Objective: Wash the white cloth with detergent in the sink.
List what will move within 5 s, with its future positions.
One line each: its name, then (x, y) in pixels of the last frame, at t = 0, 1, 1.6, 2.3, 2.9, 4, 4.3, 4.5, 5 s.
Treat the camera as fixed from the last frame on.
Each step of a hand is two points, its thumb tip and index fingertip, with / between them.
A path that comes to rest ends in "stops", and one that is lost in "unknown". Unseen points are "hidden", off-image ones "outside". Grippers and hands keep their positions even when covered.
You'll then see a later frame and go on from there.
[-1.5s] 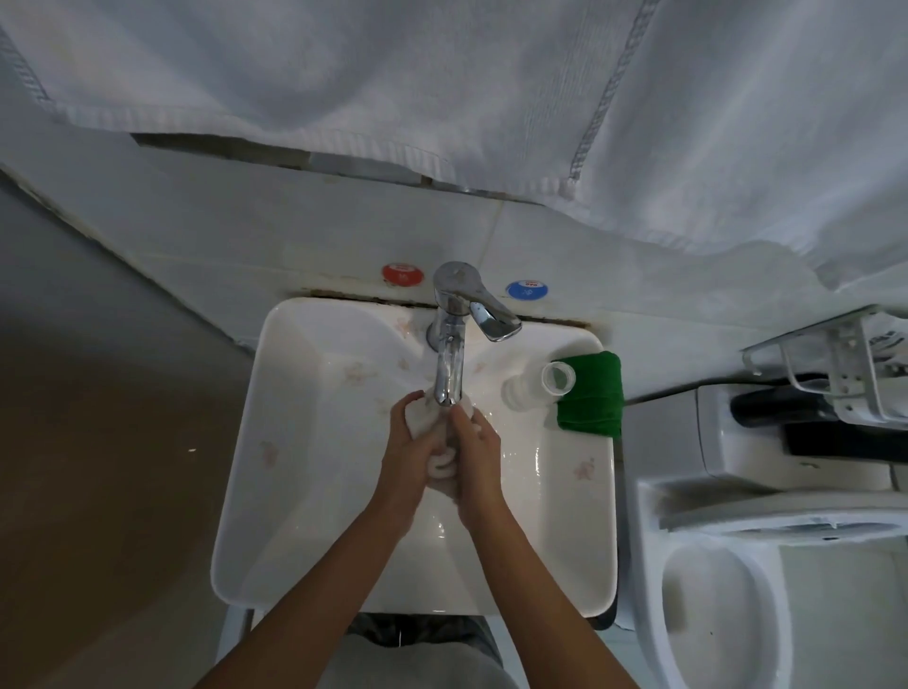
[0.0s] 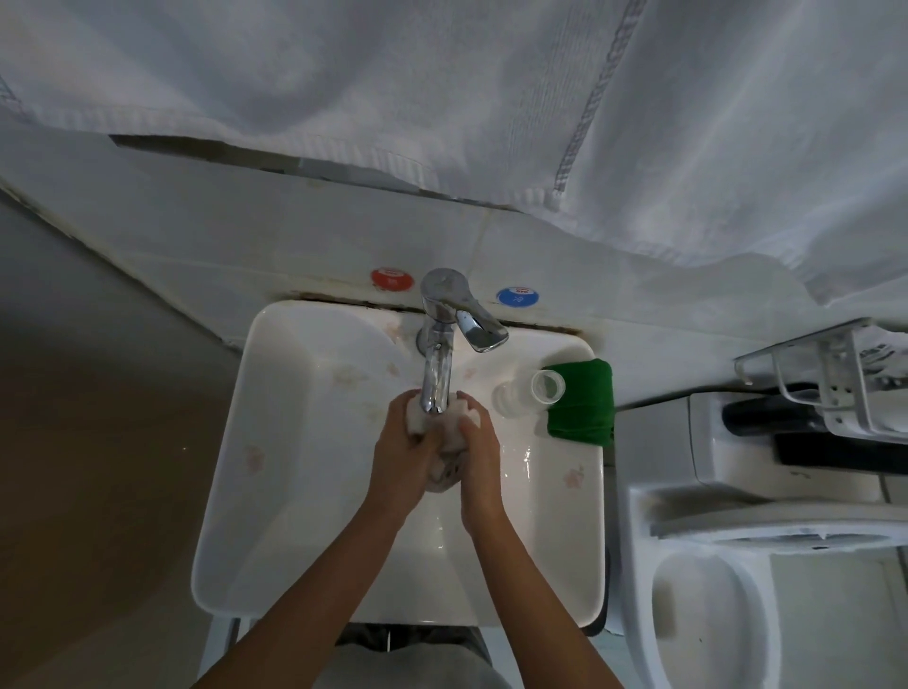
white cloth: (445, 440) (421, 416) (430, 425) (439, 434) (426, 441) (430, 461) (422, 447) (417, 461) (412, 430)
left hand: (450, 415)/(434, 404) (421, 403)/(419, 413) (423, 402)/(421, 427) (421, 425)/(402, 405) (422, 412)/(416, 429) (420, 417)/(420, 417) (419, 398)/(383, 379) (406, 412)/(379, 408) (417, 411)/(374, 388)
right hand: (451, 408)/(444, 400) (425, 406)/(413, 414) (439, 400)/(424, 407) (475, 399)/(455, 407) (433, 418)/(422, 431) (434, 437)/(439, 435) (432, 428)/(436, 388) (406, 416)/(416, 424) (431, 405)/(429, 390)

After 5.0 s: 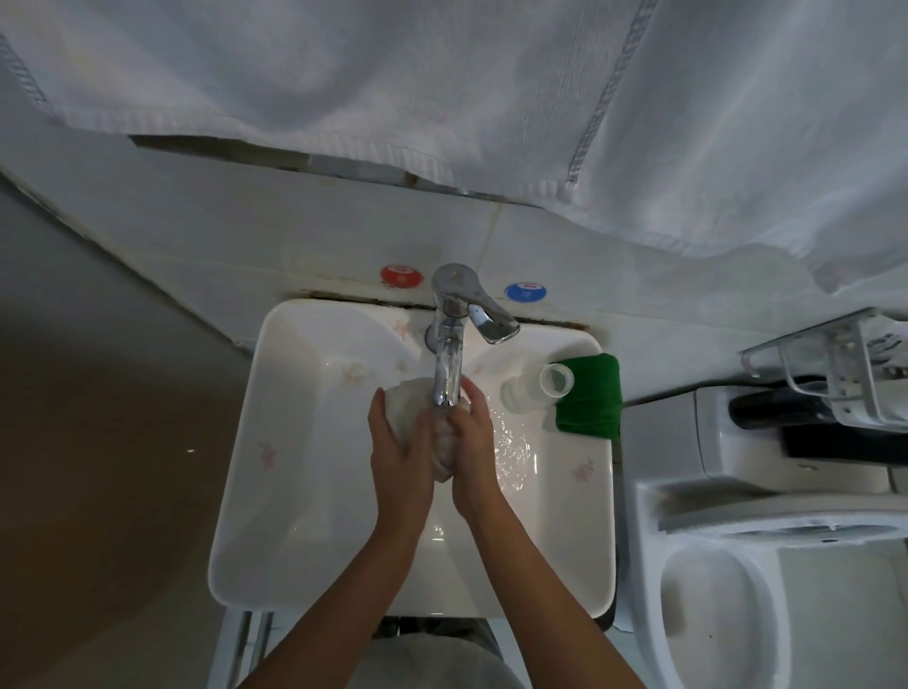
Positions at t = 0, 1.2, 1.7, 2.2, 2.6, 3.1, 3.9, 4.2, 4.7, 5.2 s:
white cloth: (423, 423) (443, 448) (445, 443) (442, 440) (443, 429) (444, 430) (448, 461) (442, 448) (429, 447) (439, 459)
left hand: (427, 404)/(384, 382) (446, 421)/(437, 390) (434, 407)/(431, 399) (426, 394)/(419, 396) (435, 406)/(436, 424) (442, 397)/(430, 404) (454, 472)/(436, 443) (426, 466)/(420, 446) (413, 441)/(399, 412) (423, 404)/(429, 422)
right hand: (441, 399)/(439, 384) (452, 408)/(451, 434) (449, 414)/(444, 409) (450, 397)/(453, 393) (432, 420)/(425, 427) (455, 395)/(444, 406) (485, 394)/(484, 392) (454, 415)/(460, 438) (460, 432)/(473, 404) (439, 414)/(447, 432)

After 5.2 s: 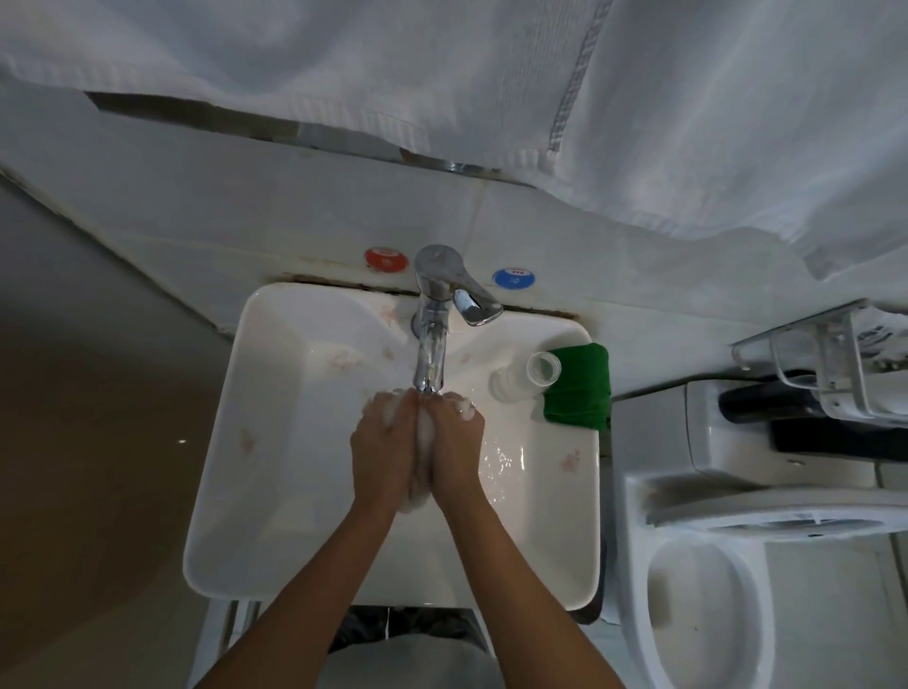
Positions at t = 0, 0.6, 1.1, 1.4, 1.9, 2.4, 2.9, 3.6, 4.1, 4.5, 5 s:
white cloth: (421, 448) (416, 438) (423, 447) (410, 450) (407, 443) (421, 442) (426, 428) (418, 436) (426, 435) (417, 434) (405, 432)
left hand: (406, 391)/(413, 409) (402, 383)/(403, 410) (406, 395)/(414, 426) (398, 385)/(398, 417) (404, 426)/(395, 377) (426, 399)/(425, 395) (418, 394)/(423, 418) (417, 415)/(412, 384) (422, 392)/(416, 394) (406, 385)/(417, 413) (400, 404)/(397, 394)
right hand: (422, 401)/(429, 419) (425, 399)/(415, 416) (422, 401)/(415, 422) (423, 415)/(421, 436) (416, 414)/(412, 400) (420, 403)/(412, 418) (435, 404)/(432, 425) (422, 413)/(412, 405) (433, 393)/(425, 406) (424, 396)/(415, 415) (414, 388)/(410, 402)

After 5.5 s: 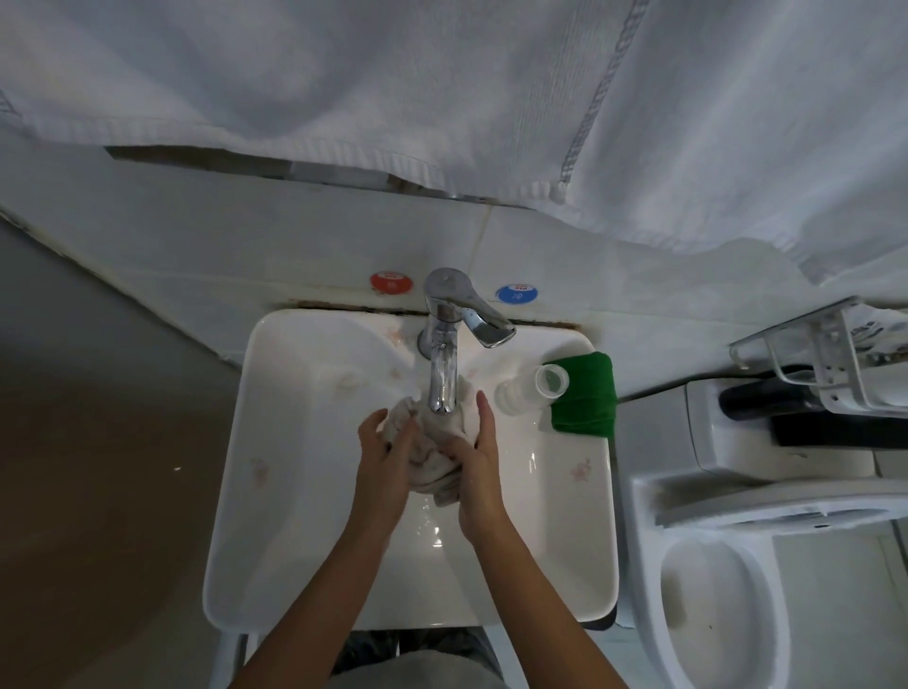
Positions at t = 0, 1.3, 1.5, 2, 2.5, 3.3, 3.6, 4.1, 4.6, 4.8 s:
white cloth: (430, 448) (436, 442) (439, 443) (443, 437) (458, 436) (464, 428) (460, 485) (441, 442) (421, 413) (422, 431)
chrome faucet lever: (471, 307) (471, 307) (471, 307) (471, 307) (471, 307) (476, 323) stops
left hand: (412, 417)/(398, 407) (434, 440)/(433, 399) (449, 444)/(422, 396) (427, 408)/(436, 431) (439, 421)/(457, 445) (451, 395)/(444, 399) (454, 443)/(454, 442) (440, 413)/(390, 383) (379, 406)/(403, 442) (371, 427)/(391, 463)
right hand: (435, 429)/(459, 390) (448, 401)/(434, 407) (453, 425)/(447, 415) (437, 406)/(425, 429) (460, 418)/(456, 446) (489, 367)/(461, 391) (466, 419)/(446, 437) (446, 411)/(440, 392) (394, 413)/(391, 443) (394, 425)/(393, 447)

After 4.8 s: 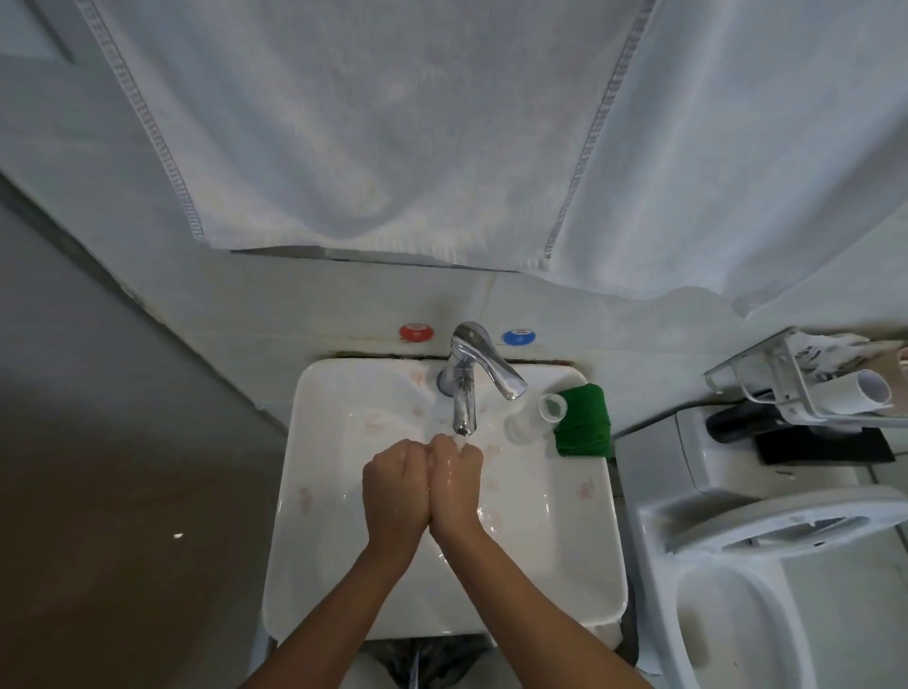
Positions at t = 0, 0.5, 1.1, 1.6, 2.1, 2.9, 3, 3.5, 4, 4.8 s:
white cloth: (451, 446) (405, 426) (397, 425) (406, 450) (415, 474) (570, 485) (584, 490) (467, 529) (512, 562) (565, 493)
left hand: (409, 446)/(428, 473) (382, 380)/(394, 395) (399, 393)/(410, 424) (391, 451)/(389, 489) (413, 430)/(409, 448) (539, 407)/(589, 389) (547, 397)/(602, 382) (375, 321)/(400, 312) (367, 217)/(298, 330) (186, 61)/(144, 200)
right hand: (428, 443)/(430, 458) (394, 416)/(394, 386) (400, 402)/(385, 429) (397, 472)/(391, 485) (430, 420)/(407, 448) (591, 426)/(581, 449) (608, 426)/(614, 457) (746, 264)/(740, 335) (663, 329)/(782, 407) outside

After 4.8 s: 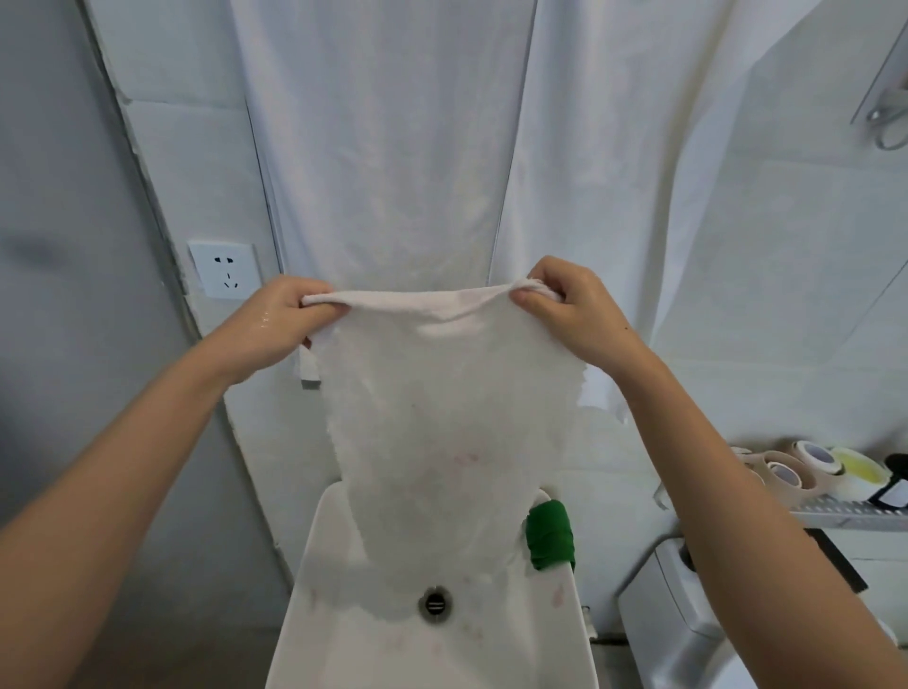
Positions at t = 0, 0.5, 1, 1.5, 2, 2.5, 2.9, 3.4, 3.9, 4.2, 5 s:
white cloth: (447, 426) (437, 494) (435, 499) (483, 438) (501, 441) (461, 420) (454, 441) (427, 448) (458, 429) (470, 418) (445, 469)
left hand: (347, 300)/(329, 328) (436, 339)/(424, 325) (440, 358)/(432, 360) (441, 498)/(441, 499) (379, 489)/(387, 495) (354, 323)/(343, 326) (341, 362)/(297, 377) (425, 370)/(437, 371) (396, 399)/(369, 402) (377, 383)/(378, 396) (419, 379)/(417, 392)
right hand: (514, 292)/(532, 305) (410, 334)/(420, 342) (432, 331)/(439, 364) (525, 260)/(541, 298) (569, 276)/(581, 309) (619, 279)/(620, 308) (679, 264)/(681, 299) (417, 374)/(428, 377) (463, 339)/(474, 356) (491, 327)/(515, 360) (486, 356)/(502, 393)

